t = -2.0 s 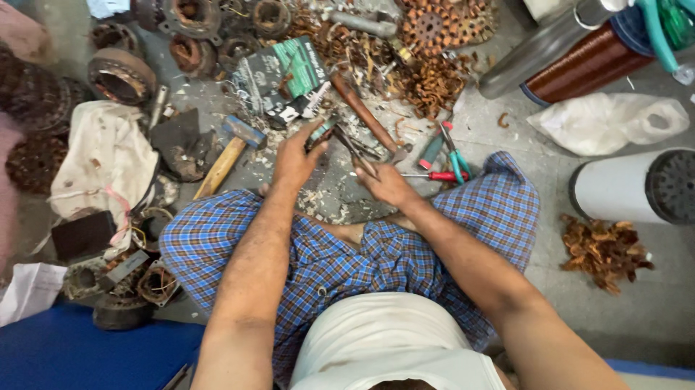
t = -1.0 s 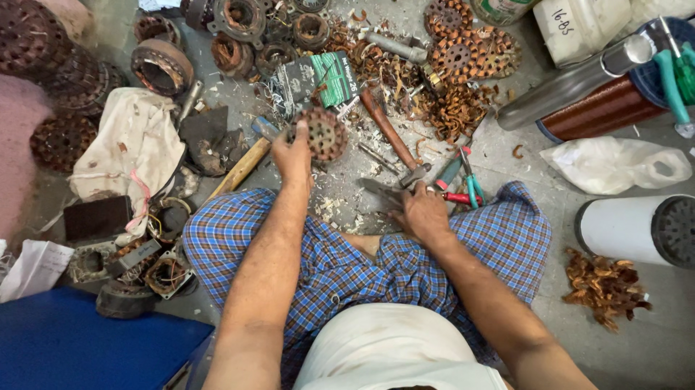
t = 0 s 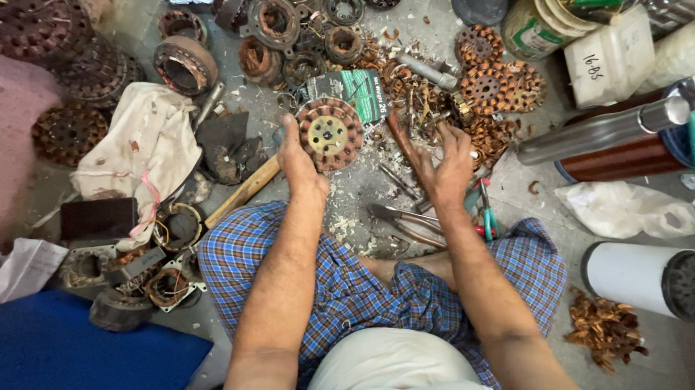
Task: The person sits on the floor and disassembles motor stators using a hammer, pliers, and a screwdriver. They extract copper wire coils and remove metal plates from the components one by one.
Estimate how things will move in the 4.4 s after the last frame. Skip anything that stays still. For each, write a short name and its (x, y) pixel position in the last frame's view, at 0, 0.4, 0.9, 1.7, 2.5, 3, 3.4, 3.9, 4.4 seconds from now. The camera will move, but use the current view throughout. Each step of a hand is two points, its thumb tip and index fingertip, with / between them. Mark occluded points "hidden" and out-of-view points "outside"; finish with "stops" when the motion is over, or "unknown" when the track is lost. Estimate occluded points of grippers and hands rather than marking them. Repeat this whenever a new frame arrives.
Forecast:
stripped round stator with yellowish centre: (328, 134) (341, 107) (330, 120) stops
round stator with copper coils and grey centre: hidden hidden (40, 131) (55, 105) (361, 158) (364, 166) (366, 171) stops
large rusty metal snips: (410, 223) (410, 223) (410, 223) (410, 223) (404, 224) (408, 203) (393, 214) (398, 208) (383, 206)
left hand: (282, 115)/(305, 111) (293, 115)/(318, 108) (76, 102)/(46, 95) (46, 101)/(2, 100) (341, 154)/(326, 119) (365, 173)/(359, 154) (368, 181)/(364, 160) (369, 187)/(370, 165) (366, 188)/(368, 167)
right hand: (413, 147)/(428, 127) (365, 138)/(344, 119) (382, 192)/(374, 179) (386, 215)/(386, 196) (417, 235)/(420, 226) (404, 230)/(403, 220) (400, 230)/(394, 216) (412, 222)/(403, 209) (374, 229)/(385, 218)

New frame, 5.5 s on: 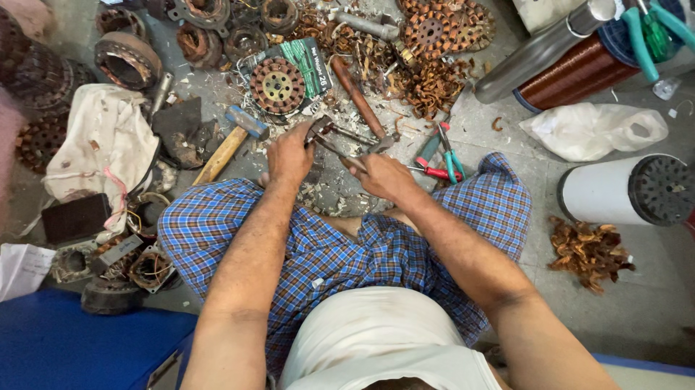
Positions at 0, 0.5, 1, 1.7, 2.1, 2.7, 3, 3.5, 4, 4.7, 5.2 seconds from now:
right hand: (351, 172)/(357, 173) (335, 168)/(353, 168) (342, 165)/(351, 178) (351, 173)/(353, 180) (355, 172)/(358, 170) (336, 168)/(357, 161) (341, 171)/(361, 162) (353, 176)/(359, 176) (351, 170)/(352, 168) (344, 162)/(365, 158) (356, 177)/(361, 178)

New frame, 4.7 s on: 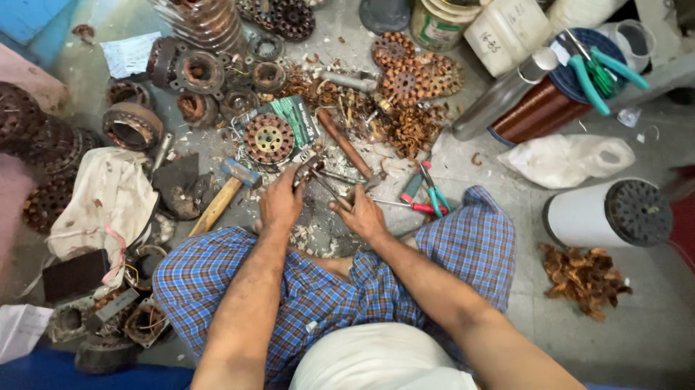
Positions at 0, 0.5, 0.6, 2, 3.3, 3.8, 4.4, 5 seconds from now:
left hand: (303, 184)/(297, 163) (308, 183)/(301, 162) (307, 186)/(304, 163) (309, 187)/(305, 167) (310, 190)/(307, 169) stops
right hand: (331, 203)/(351, 199) (343, 216)/(348, 217) (341, 214)/(347, 216) (344, 216)/(343, 207) (338, 211)/(354, 217) (342, 221)/(343, 215) (335, 208)/(350, 211) (344, 213)/(358, 217)

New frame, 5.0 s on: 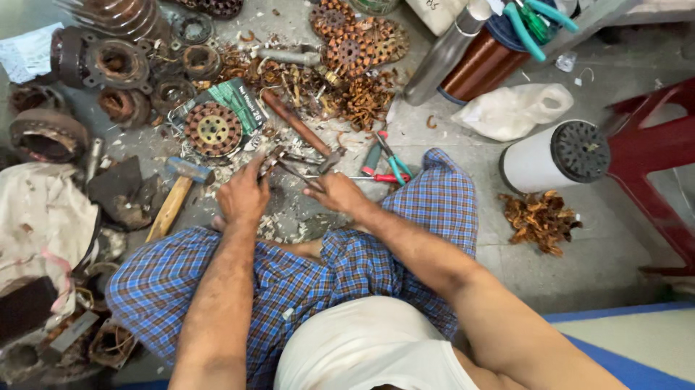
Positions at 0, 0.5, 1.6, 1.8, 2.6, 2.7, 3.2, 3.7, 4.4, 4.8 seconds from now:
right hand: (306, 194)/(321, 196) (306, 199)/(314, 199) (303, 193)/(319, 194) (313, 191)/(320, 195) (308, 195)/(316, 178) (302, 198)/(315, 185) (301, 192)/(319, 187) (314, 201)/(316, 195) (301, 196)/(317, 186) (303, 188)/(317, 184)

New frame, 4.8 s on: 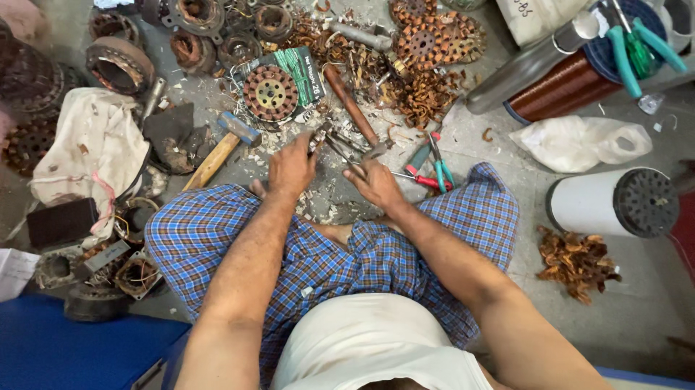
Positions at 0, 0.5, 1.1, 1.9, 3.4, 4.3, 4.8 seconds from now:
round stator with copper coils and grey centre: (317, 139) (319, 138) (318, 144) (321, 141) (318, 140) (291, 111) (283, 103)
large rusty metal snips: (350, 159) (349, 166) (346, 170) (352, 170) (357, 170) (363, 209) (363, 209)
left hand: (316, 156)/(308, 134) (315, 156)/(309, 134) (317, 162)/(313, 131) (316, 159)/(313, 134) (315, 150)/(307, 138) (295, 133)/(283, 119) (285, 123)/(269, 100)
right hand: (344, 172)/(358, 172) (351, 186)/(353, 181) (339, 182)/(352, 180) (354, 189)/(353, 183) (358, 187)/(370, 197) (438, 169)/(459, 172) (425, 161)/(421, 168)

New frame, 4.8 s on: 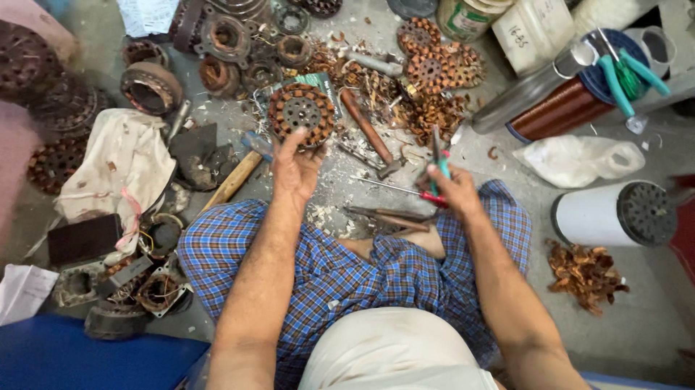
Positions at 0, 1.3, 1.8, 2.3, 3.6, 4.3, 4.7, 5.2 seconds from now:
round stator with copper coils and grey centre: (301, 115) (335, 136) (342, 138) (352, 154) (344, 149) (351, 132) (330, 140) (341, 142)
teal-handled long-nose pliers: (440, 165) (368, 192) (377, 197) (374, 219) (378, 203) (384, 192) (377, 214) (384, 196)
left hand: (304, 133)/(286, 112) (335, 144)/(326, 125) (340, 149)/(329, 130) (345, 152)/(345, 125) (345, 158)/(339, 136) (321, 149)/(345, 129) (329, 145)/(313, 134) (340, 151)/(326, 131)
right hand: (431, 170)/(426, 177) (367, 190)/(369, 215) (371, 196)/(376, 214) (391, 213)/(385, 249) (384, 200)/(384, 226) (401, 184)/(394, 216) (370, 225)/(364, 229) (377, 202)/(384, 219)

